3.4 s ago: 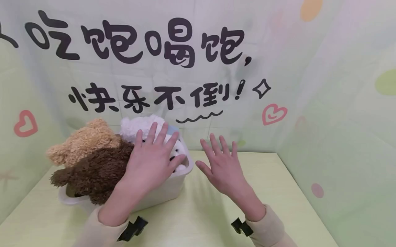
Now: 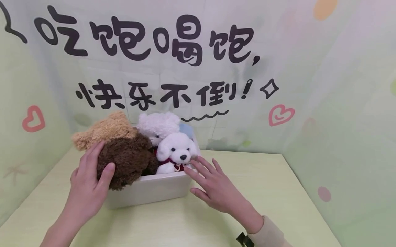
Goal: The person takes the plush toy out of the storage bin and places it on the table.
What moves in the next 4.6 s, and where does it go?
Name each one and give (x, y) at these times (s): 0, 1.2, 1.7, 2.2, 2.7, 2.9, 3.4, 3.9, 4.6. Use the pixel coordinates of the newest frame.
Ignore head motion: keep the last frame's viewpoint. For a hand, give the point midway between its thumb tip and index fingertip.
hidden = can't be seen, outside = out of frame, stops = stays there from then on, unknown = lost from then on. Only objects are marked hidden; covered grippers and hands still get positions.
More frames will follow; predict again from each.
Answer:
white plastic storage bin: (147, 178) (155, 171) stops
small white plush dog in red shirt: (176, 154) (176, 154) (181, 151) (180, 151) (180, 150) (181, 150) (183, 149) (186, 147) (187, 144)
left hand: (104, 150) (115, 141) stops

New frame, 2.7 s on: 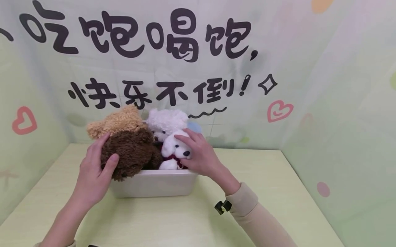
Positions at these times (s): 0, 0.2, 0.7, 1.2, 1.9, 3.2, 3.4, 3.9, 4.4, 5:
small white plush dog in red shirt: (177, 150) (178, 150) (179, 149) (182, 147) (184, 144) (188, 138) (195, 134) (214, 127) (232, 126) (226, 139)
right hand: (174, 147) (174, 147) (176, 146) (178, 147) (179, 136) (188, 126) (197, 119) (219, 113) (231, 117) (223, 132)

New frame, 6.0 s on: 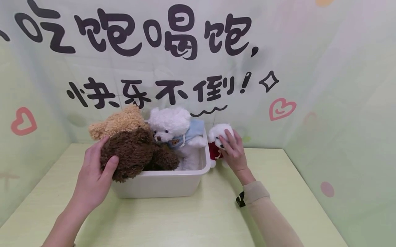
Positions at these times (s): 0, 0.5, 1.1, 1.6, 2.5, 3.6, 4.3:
right hand: (213, 142) (213, 148) (214, 150) (200, 140) (162, 132) (159, 133) (166, 122)

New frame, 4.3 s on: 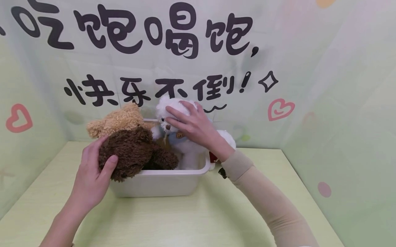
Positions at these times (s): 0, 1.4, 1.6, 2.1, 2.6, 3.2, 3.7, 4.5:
white teddy bear in blue hoodie: (183, 134) (209, 110) (217, 107) (239, 119) (258, 132) (265, 150) (248, 174) (231, 193)
right hand: (166, 121) (216, 86) (226, 84) (248, 96) (269, 109) (270, 127) (250, 149) (228, 167)

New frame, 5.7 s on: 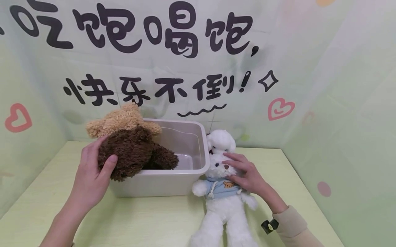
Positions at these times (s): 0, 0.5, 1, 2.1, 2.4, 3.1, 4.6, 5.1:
dark brown teddy bear: (132, 152) (132, 152) (132, 152) (124, 154) (118, 155) (126, 153) (175, 133) (191, 125)
right hand: (219, 170) (222, 167) (211, 164) (133, 154) (120, 163) (111, 165) (174, 126) (196, 110)

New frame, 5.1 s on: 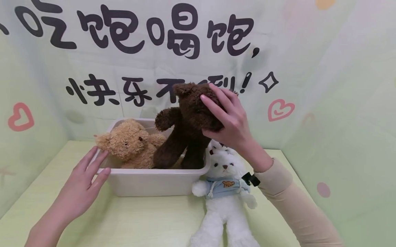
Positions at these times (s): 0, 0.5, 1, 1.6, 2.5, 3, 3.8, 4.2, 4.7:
dark brown teddy bear: (192, 125) (209, 111) (246, 108) (277, 130) (270, 154) (262, 157) (256, 164) stops
right hand: (198, 111) (220, 95) (259, 88) (285, 108) (267, 130) (258, 133) (248, 141) stops

